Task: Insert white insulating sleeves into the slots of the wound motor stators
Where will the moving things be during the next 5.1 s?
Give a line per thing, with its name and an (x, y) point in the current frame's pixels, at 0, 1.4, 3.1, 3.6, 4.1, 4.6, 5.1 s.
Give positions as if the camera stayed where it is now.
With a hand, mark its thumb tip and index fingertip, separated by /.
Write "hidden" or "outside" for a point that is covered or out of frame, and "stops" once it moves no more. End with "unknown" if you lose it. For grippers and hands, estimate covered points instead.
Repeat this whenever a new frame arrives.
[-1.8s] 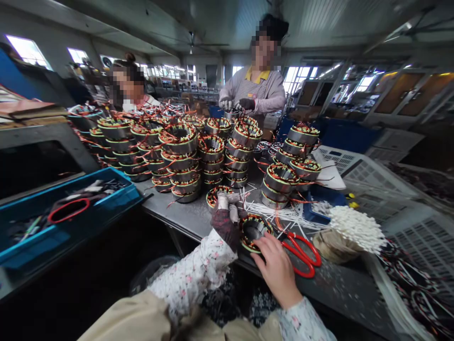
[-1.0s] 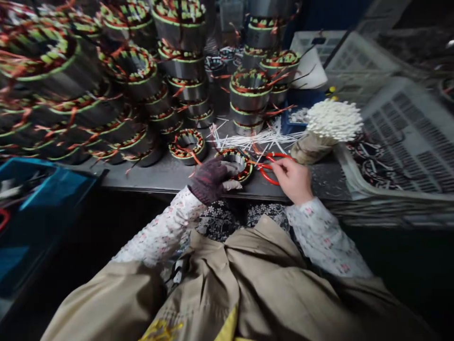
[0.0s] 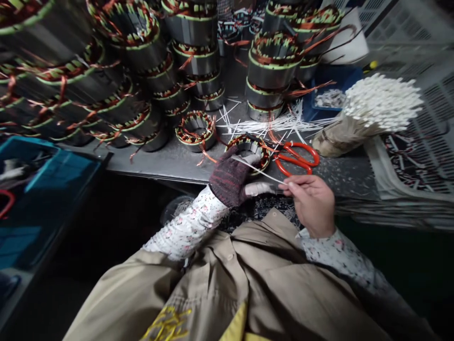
wound motor stator: (250, 154) (249, 155) (255, 158) (260, 160) (251, 154) stops
thin white plastic strip: (259, 171) (269, 172) (281, 152) hidden hidden hidden hidden
thin white plastic strip: hidden hidden hidden hidden (353, 138) (279, 187) (266, 175)
left hand: (269, 184)/(263, 159) (261, 167)/(255, 138) (252, 178)/(259, 168) (250, 179)/(259, 173) (263, 178)/(261, 170) (262, 176)/(265, 150) (262, 169)/(267, 167)
right hand: (291, 181)/(295, 182) (268, 179)/(268, 173) (259, 177)/(263, 173) (331, 141)/(333, 141) (358, 145)/(341, 135) (295, 205)/(287, 208) (273, 176)/(265, 182)

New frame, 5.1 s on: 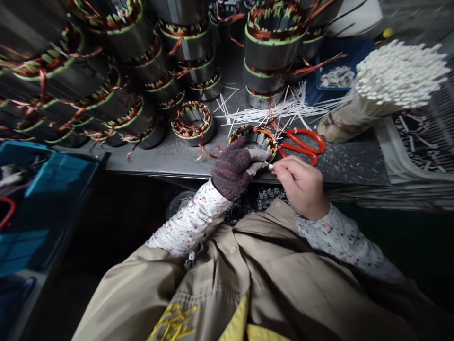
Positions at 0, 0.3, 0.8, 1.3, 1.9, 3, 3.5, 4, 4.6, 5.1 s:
thin white plastic strip: (270, 166) (268, 165) (270, 170) (282, 163) (267, 161) (269, 99) stops
thin white plastic strip: hidden hidden hidden hidden hidden (314, 146) (288, 187) (279, 170) (276, 173) (274, 164)
left hand: (265, 160)/(270, 158) (264, 165)/(270, 159) (265, 168)/(259, 167) (268, 167)/(262, 164) (247, 165)/(255, 158) (270, 168)/(269, 149) (269, 166)/(272, 150) (264, 162)/(263, 130) (271, 163)/(269, 129) (270, 160)/(273, 153)
right hand: (277, 166)/(269, 174) (266, 163)/(271, 172) (312, 152)/(297, 156) (297, 148)/(300, 171) (277, 172)/(268, 165) (325, 173)/(318, 173) (305, 212)/(296, 221) (276, 173)/(268, 175) (281, 173)/(277, 179) (278, 164)/(276, 171)

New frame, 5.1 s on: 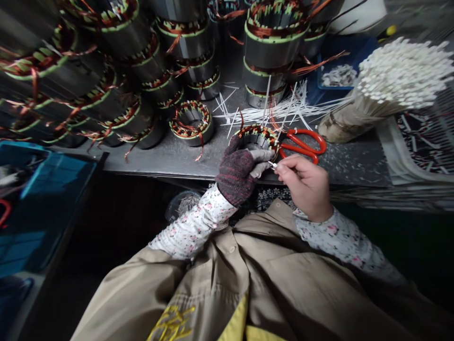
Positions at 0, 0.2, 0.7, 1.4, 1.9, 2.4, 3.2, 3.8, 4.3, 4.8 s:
wound motor stator: (255, 146) (254, 146) (253, 148) (259, 148) (258, 151) (257, 153) (258, 153) (255, 154) (195, 96) (180, 97)
red-handled scissors: (299, 144) (299, 144) (299, 144) (299, 144) (310, 162) (318, 174) (319, 179) (307, 181) (296, 156) (295, 157)
thin white plastic strip: (267, 99) (266, 98) (268, 98) (277, 96) hidden hidden hidden hidden hidden hidden
thin white plastic strip: (273, 165) (271, 164) (281, 159) (269, 150) (265, 151) (261, 153) (261, 151) hidden hidden hidden
left hand: (269, 161)/(272, 154) (269, 163)/(274, 154) (270, 167)/(264, 156) (269, 172)/(263, 164) unknown
right hand: (277, 166)/(275, 173) (271, 163)/(271, 167) (291, 162)/(286, 172) (285, 159)/(292, 165) unknown

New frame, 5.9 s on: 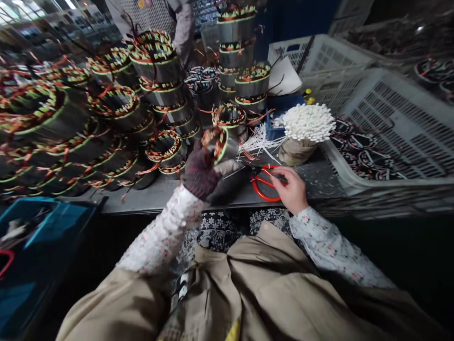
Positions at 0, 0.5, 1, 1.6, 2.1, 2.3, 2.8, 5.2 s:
wound motor stator: (220, 147) (223, 184) (222, 183) (221, 183) (219, 183) (218, 182) (217, 184) (225, 181)
thin white plastic strip: hidden hidden (267, 185) (245, 199) (237, 195) (239, 192) (238, 196) hidden
left hand: (235, 172)/(231, 162) (213, 197)/(215, 181) (243, 199)/(238, 184) (240, 196)/(228, 169) (236, 192)/(237, 186) (236, 193)/(238, 186) (235, 196)/(239, 187) (239, 199)/(236, 192)

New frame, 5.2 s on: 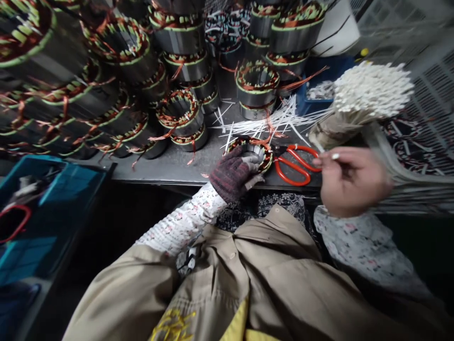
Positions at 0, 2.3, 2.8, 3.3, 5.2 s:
thin white plastic strip: (306, 163) (252, 147) hidden hidden (255, 109)
left hand: (261, 179)/(259, 171) (267, 175)/(266, 168) (251, 176)/(254, 171) (254, 181)/(258, 168) (258, 169)/(258, 148)
right hand: (321, 162)/(322, 154) (259, 130)/(258, 143) (264, 180)/(258, 175) (308, 159)/(313, 161) (267, 169)/(266, 173)

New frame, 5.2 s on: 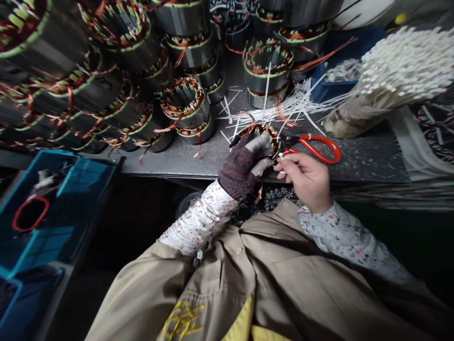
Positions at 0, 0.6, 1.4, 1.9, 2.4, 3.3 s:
red-handled scissors: (311, 148) (311, 148) (311, 148) (311, 148) (299, 157) (323, 165)
thin white plastic strip: (278, 159) (274, 163) (281, 166) (285, 168) (289, 134) (265, 144)
left hand: (269, 160)/(270, 137) (270, 162)/(273, 155) (273, 168)/(276, 161) (276, 172)/(265, 168) (275, 174)/(266, 163) (272, 180)/(261, 156)

